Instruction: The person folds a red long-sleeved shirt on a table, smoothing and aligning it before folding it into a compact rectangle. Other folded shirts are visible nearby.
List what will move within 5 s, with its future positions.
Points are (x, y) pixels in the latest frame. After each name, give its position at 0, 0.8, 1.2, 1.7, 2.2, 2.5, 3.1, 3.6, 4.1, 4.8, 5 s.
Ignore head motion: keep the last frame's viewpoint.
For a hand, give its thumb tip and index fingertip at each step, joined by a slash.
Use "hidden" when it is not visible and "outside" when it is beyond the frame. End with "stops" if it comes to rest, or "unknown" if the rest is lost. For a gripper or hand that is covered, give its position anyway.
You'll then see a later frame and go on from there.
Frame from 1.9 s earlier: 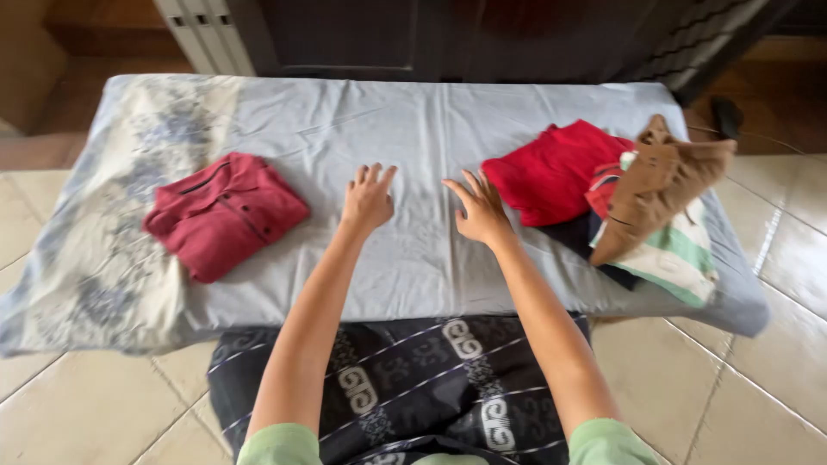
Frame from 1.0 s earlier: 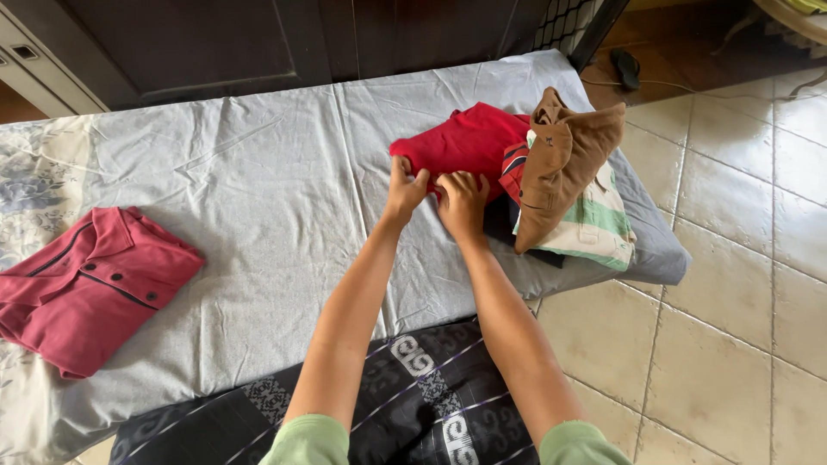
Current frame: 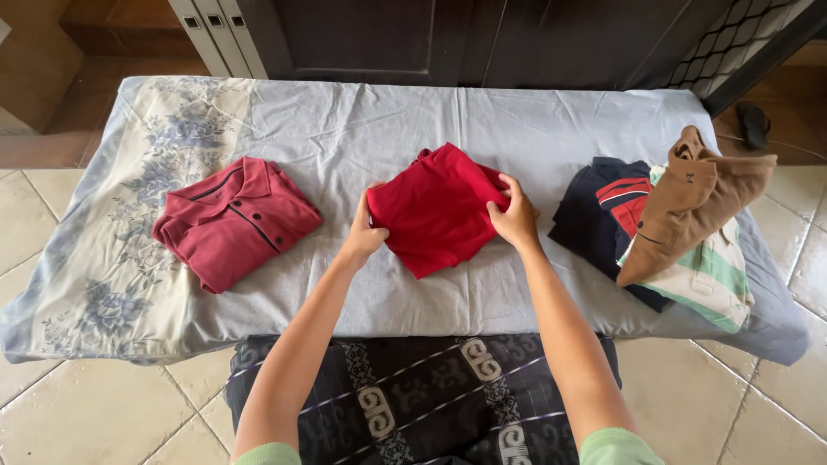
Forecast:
red collared shirt: (437, 209) (443, 201) (425, 208) (419, 204) (418, 214) (423, 211) (430, 219) (427, 235) (426, 263) (431, 241) (433, 242)
left hand: (386, 237)/(386, 183) (413, 223)/(404, 188) (370, 213)/(374, 197) (351, 206)/(367, 174) (340, 211)/(344, 200) (422, 246)/(426, 223) (412, 220)/(419, 186) (414, 223)/(405, 197) (386, 204)/(388, 187) (381, 155)/(387, 130) (415, 189)/(413, 165)
right hand: (488, 202)/(499, 175) (431, 242)/(418, 229) (438, 256)/(426, 208) (459, 217)/(433, 201) (465, 225)/(455, 207) (463, 226)/(454, 204) (467, 220)/(458, 202) (468, 200)/(451, 189) (449, 212)/(428, 193) (463, 171)/(440, 159) (468, 195)/(440, 173)

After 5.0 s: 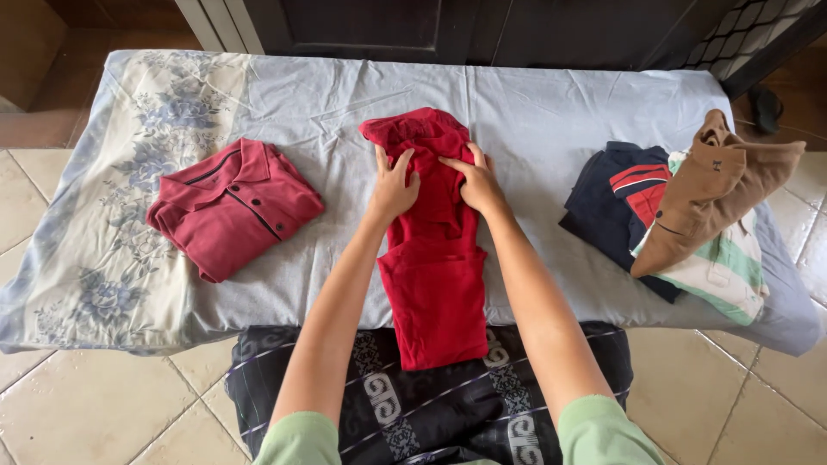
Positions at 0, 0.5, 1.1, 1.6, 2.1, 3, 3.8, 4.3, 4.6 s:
red collared shirt: (433, 232) (425, 234) (422, 238) (419, 236) (422, 235) (423, 211) (435, 219) (433, 216) (427, 220)
left hand: (415, 176)/(413, 150) (411, 191)/(410, 159) (409, 188)/(406, 157) (419, 184)/(417, 156) (361, 174)/(381, 166) (405, 189)/(412, 168) (430, 202)/(445, 175) (452, 144)/(455, 126) (434, 150)/(442, 126)
right hand: (470, 184)/(441, 160) (437, 182)/(456, 148) (431, 174)/(436, 169) (413, 201)/(404, 190) (432, 192)/(424, 178) (456, 190)/(453, 179) (515, 208)/(511, 165) (513, 186)/(507, 162) (504, 199)/(513, 168)

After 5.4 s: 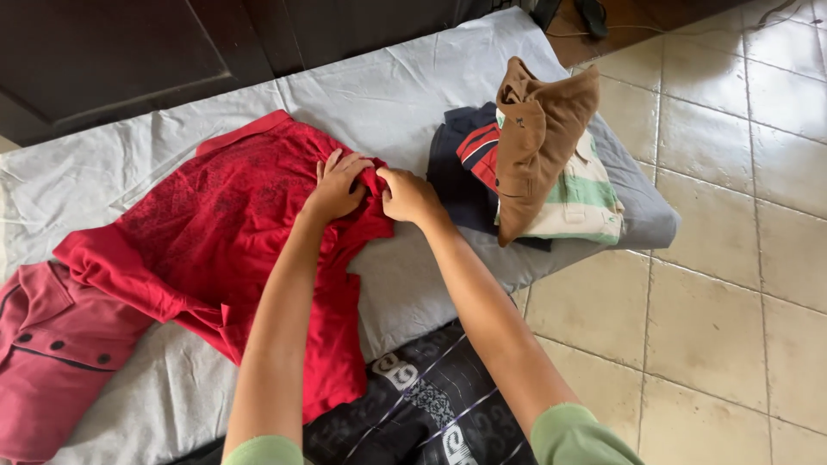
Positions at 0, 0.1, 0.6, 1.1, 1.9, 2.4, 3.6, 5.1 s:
red collared shirt: (265, 239) (267, 241) (275, 243) (274, 241) (283, 254) (263, 266) (259, 275) (253, 281)
left hand: (363, 189)/(373, 163) (357, 184)/(358, 158) (359, 179)/(352, 137) (370, 185)/(366, 152) (243, 256)/(254, 220) (140, 285)/(130, 268) (110, 265)/(119, 244) (76, 336)/(44, 298)
right hand: (388, 192)/(375, 177) (384, 189)/(383, 179) (405, 168)/(395, 149) (415, 182)/(405, 178) (330, 241)/(310, 230) (187, 287)/(155, 270) (159, 281)/(149, 276) (139, 323)/(108, 311)

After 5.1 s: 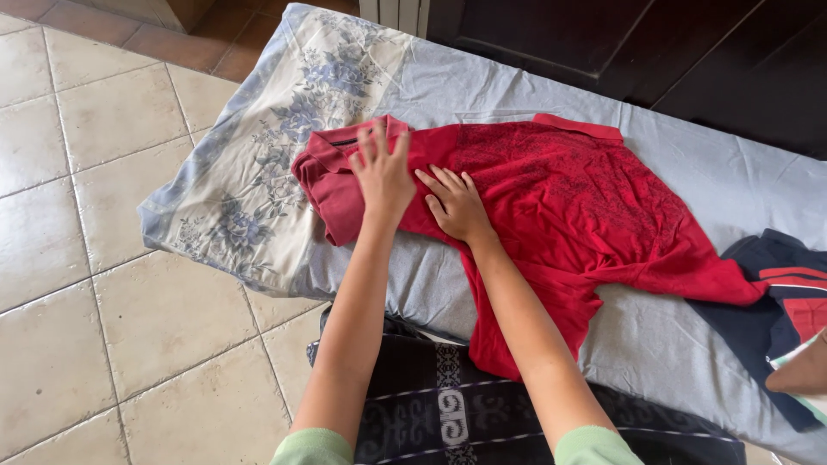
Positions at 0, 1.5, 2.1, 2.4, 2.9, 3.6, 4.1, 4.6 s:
red collared shirt: (540, 232) (547, 248) (558, 200) (570, 201) (572, 203) (575, 211) (585, 215) (584, 213)
left hand: (396, 174)/(405, 137) (503, 115)/(528, 124) (534, 179)/(546, 156) (542, 233)/(545, 223) (519, 238)/(516, 202) (549, 242)/(565, 236) (551, 244)/(560, 239) (568, 256)/(584, 257)
right hand: (426, 196)/(415, 173) (668, 164)/(647, 161) (601, 192)/(595, 170) (586, 248)/(571, 237) (595, 260)/(584, 244) (585, 251)/(577, 245) (601, 269)/(582, 246) (604, 255)/(604, 253)

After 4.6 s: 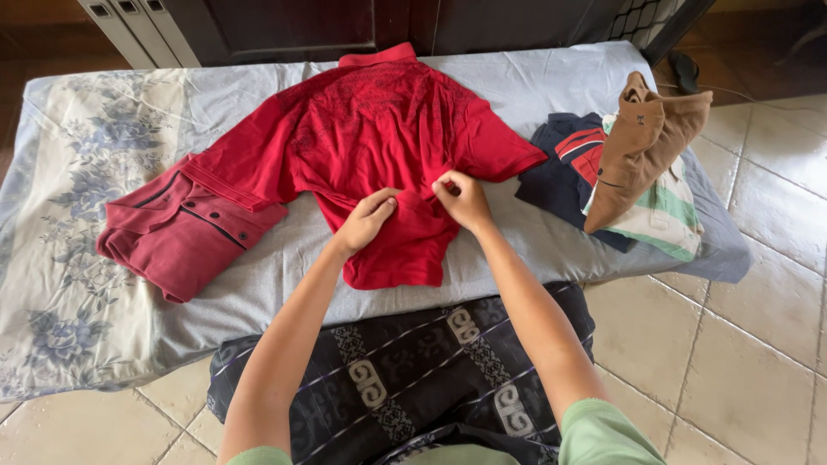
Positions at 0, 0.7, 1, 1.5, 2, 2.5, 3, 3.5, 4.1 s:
red collared shirt: (390, 158) (398, 158) (401, 160) (386, 163) (359, 175) (369, 172) (356, 187) (355, 193) (377, 190)
left hand: (398, 199)/(412, 194) (410, 210)/(422, 207) (399, 209)/(407, 197) (369, 230)/(384, 210) (313, 252)/(310, 213) (346, 248)/(365, 207) (278, 238)/(294, 235) (319, 244)/(312, 270) (404, 239)/(410, 233)
right hand: (434, 185)/(434, 184) (488, 172)/(480, 170) (458, 193)/(457, 185) (403, 244)/(397, 211) (389, 248)/(364, 225) (377, 237)/(354, 235) (372, 257)/(344, 215) (372, 290)/(360, 256) (449, 274)/(432, 244)

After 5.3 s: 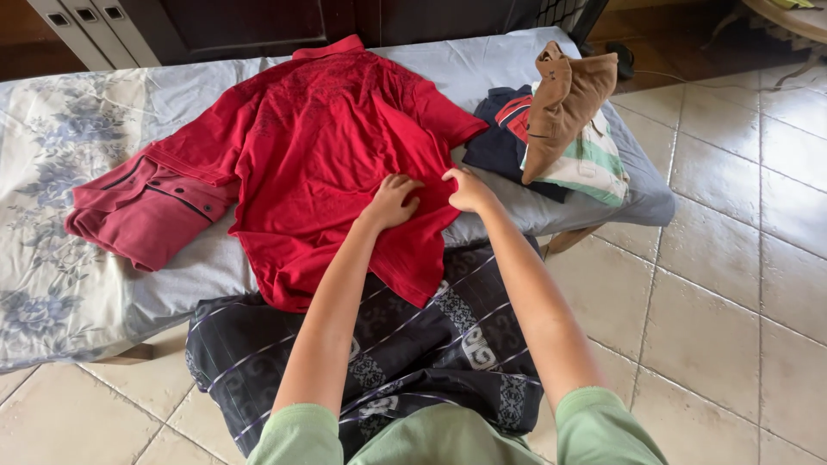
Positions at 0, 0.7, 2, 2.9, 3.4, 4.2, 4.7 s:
red collared shirt: (346, 165) (347, 175) (337, 177) (315, 167) (326, 169) (325, 177) (352, 181)
left hand: (419, 201)/(423, 183) (376, 214)/(384, 191) (188, 174)/(179, 162) (114, 131)/(119, 106) (135, 143)/(118, 124) (183, 160)/(184, 128) (280, 126)/(272, 97)
right hand: (458, 198)/(443, 180) (403, 204)/(384, 187) (313, 204)/(315, 199) (212, 147)/(204, 137) (221, 158)/(208, 153) (245, 97)/(249, 73) (321, 95)/(332, 94)

